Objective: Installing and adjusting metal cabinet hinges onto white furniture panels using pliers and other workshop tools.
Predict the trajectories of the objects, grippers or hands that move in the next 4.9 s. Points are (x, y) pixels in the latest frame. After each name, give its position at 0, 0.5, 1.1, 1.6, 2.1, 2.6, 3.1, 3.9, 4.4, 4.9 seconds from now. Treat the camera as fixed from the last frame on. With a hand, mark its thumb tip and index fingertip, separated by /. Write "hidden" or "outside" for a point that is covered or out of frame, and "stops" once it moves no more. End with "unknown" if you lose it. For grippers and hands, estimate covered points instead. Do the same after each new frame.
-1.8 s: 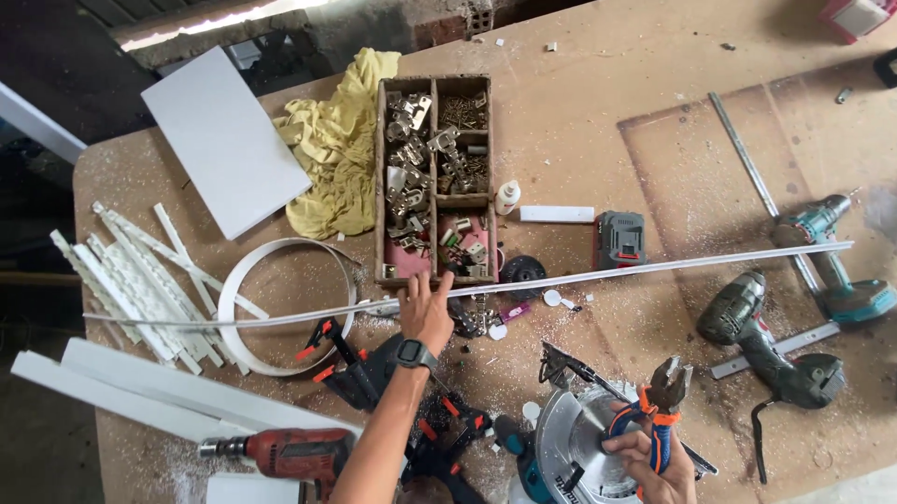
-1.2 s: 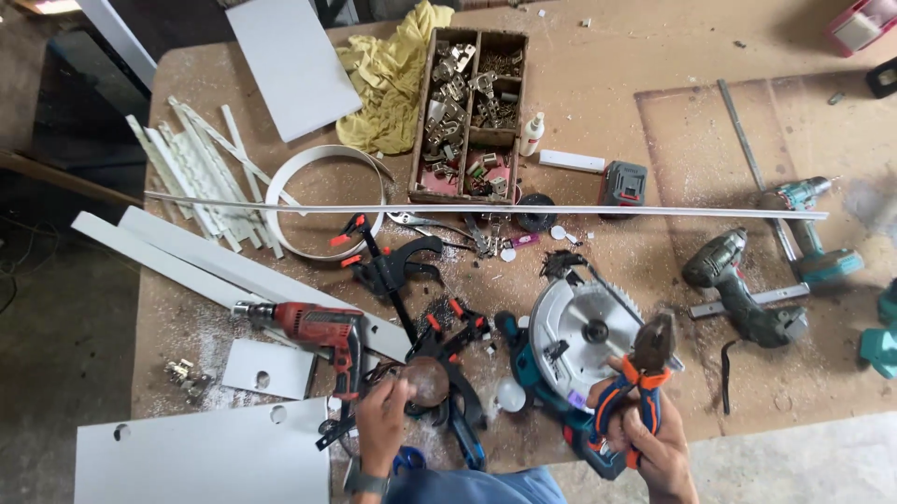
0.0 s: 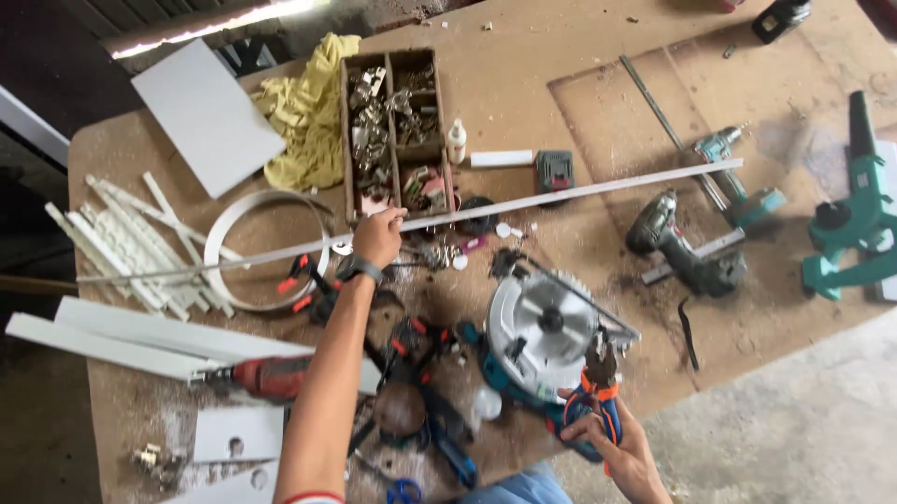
pliers with orange and blue handles: (597, 398) (596, 343) (567, 337) (573, 344) (559, 295) (431, 402) (330, 491) (317, 455) (312, 450) (305, 460)
small black round fitting: hidden hidden hidden hidden (432, 167) (364, 350) (244, 477) (269, 441) (261, 448) (250, 455)
left hand: (400, 219)/(405, 211) (422, 204)/(420, 201) (401, 161)/(404, 164) (424, 221)/(421, 221) (427, 183)/(423, 171) (371, 360)/(371, 352) (249, 481)/(249, 472) (278, 445)/(268, 433) (250, 456)/(254, 449) (232, 478)/(233, 480)
right hand: (587, 423)/(585, 383) (586, 366)/(588, 334) (564, 362)/(561, 330) (571, 361)/(567, 333) (556, 351)/(539, 294) (463, 473)/(418, 420) outside/(315, 489) outside/(307, 462) (355, 497)/(324, 447) (353, 490)/(320, 458)

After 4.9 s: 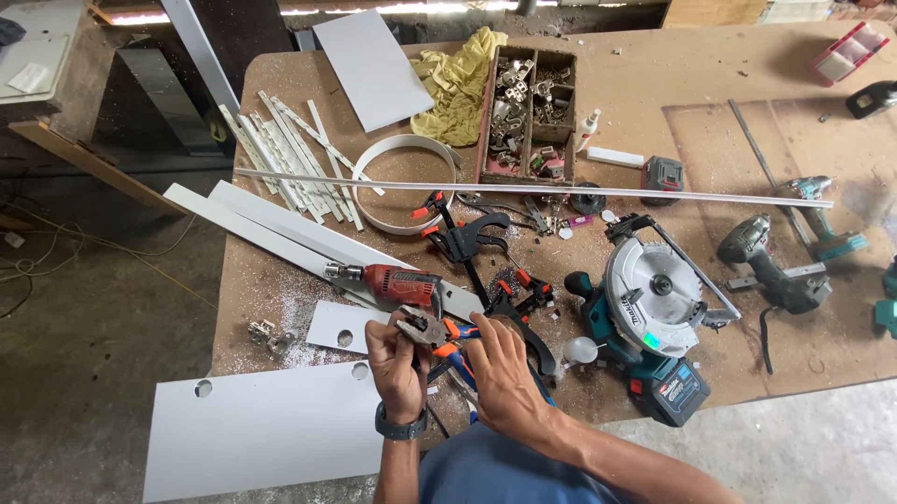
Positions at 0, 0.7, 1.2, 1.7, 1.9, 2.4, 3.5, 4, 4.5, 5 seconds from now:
pliers with orange and blue handles: (450, 344) (450, 350) (450, 318) (464, 317) (476, 323) (473, 328) (462, 332) (461, 334) (466, 348) (446, 346)
small black round fitting: (413, 322) (407, 330) (415, 293) (431, 297) (422, 296) (428, 306) (432, 311) (426, 317) (418, 321) (415, 330)
left hand: (402, 332)/(401, 335) (396, 342)/(390, 339) (407, 303)/(407, 298) (418, 291)/(428, 294) (412, 292)/(421, 301) (412, 295)/(424, 301) (417, 303)/(423, 318) (407, 308)/(412, 321) (406, 321)/(416, 314) (410, 330)/(418, 326)
right hand: (484, 383)/(469, 341) (462, 380)/(446, 314) (470, 366)/(467, 304) (474, 373)/(460, 331) (482, 378)/(458, 328) (483, 373)/(478, 312) (492, 357)/(482, 311) (480, 377)/(471, 338) (483, 402)/(461, 374) (474, 393)/(463, 330)

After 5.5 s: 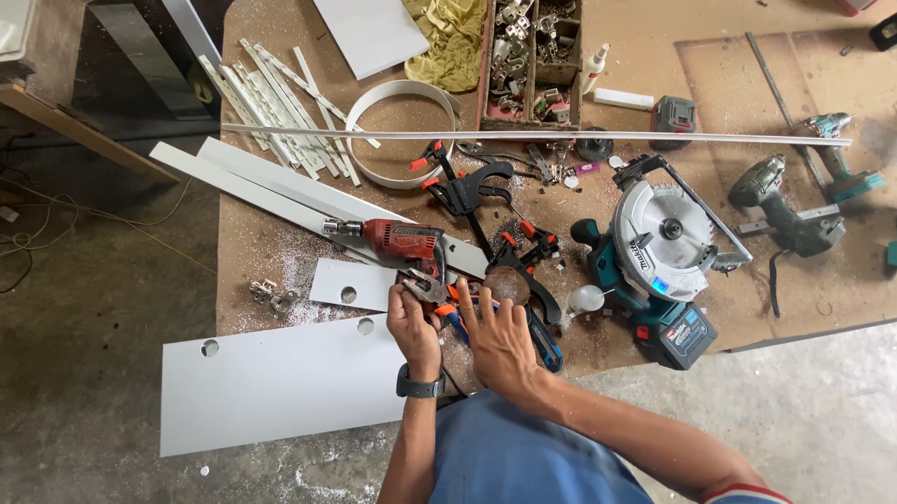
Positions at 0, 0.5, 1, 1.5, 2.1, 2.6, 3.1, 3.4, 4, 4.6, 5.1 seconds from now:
pliers with orange and blue handles: (451, 305) (443, 306) (446, 294) (474, 285) (458, 293) (456, 297) (450, 307) (450, 308) (450, 304) (473, 315) (485, 326)
small black round fitting: (416, 284) (406, 287) (415, 288) (414, 289) (416, 282) (416, 282) (418, 288) (419, 289) (418, 289) (410, 312) (345, 338)
left hand: (405, 290)/(424, 290) (394, 293)/(413, 298) (399, 288)/(417, 285) (401, 281)/(409, 287) (407, 285)/(417, 285) (412, 295)/(417, 286) (414, 298)/(421, 286) (415, 302)/(418, 284) (415, 299)/(417, 288) (394, 316)/(408, 313) (350, 338)/(348, 330)
right hand: (491, 344)/(468, 280) (479, 332)/(454, 281) (478, 336)/(456, 280) (495, 335)/(474, 311) (502, 325)/(472, 265) (493, 333)/(474, 269) (489, 344)/(467, 283) (487, 346)/(466, 286) (486, 339)/(459, 285) (497, 346)/(484, 302) (490, 354)/(494, 311)

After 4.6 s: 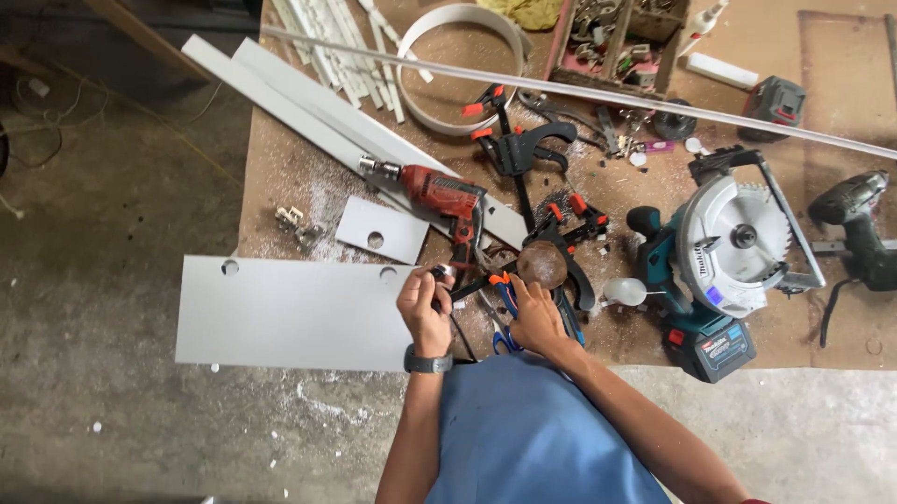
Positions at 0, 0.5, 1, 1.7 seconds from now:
pliers with orange and blue handles: (502, 283) (512, 297) (526, 306) (540, 311)
small black round fitting: (439, 273) (366, 282) (392, 261) (397, 268)
left hand: (422, 275)/(436, 273) (372, 283)/(371, 275) (404, 262)/(388, 267) (400, 271)/(394, 274)
right hand: (521, 319)/(516, 271) (512, 325)/(525, 283) (529, 336)/(537, 292) (543, 347)/(551, 302)

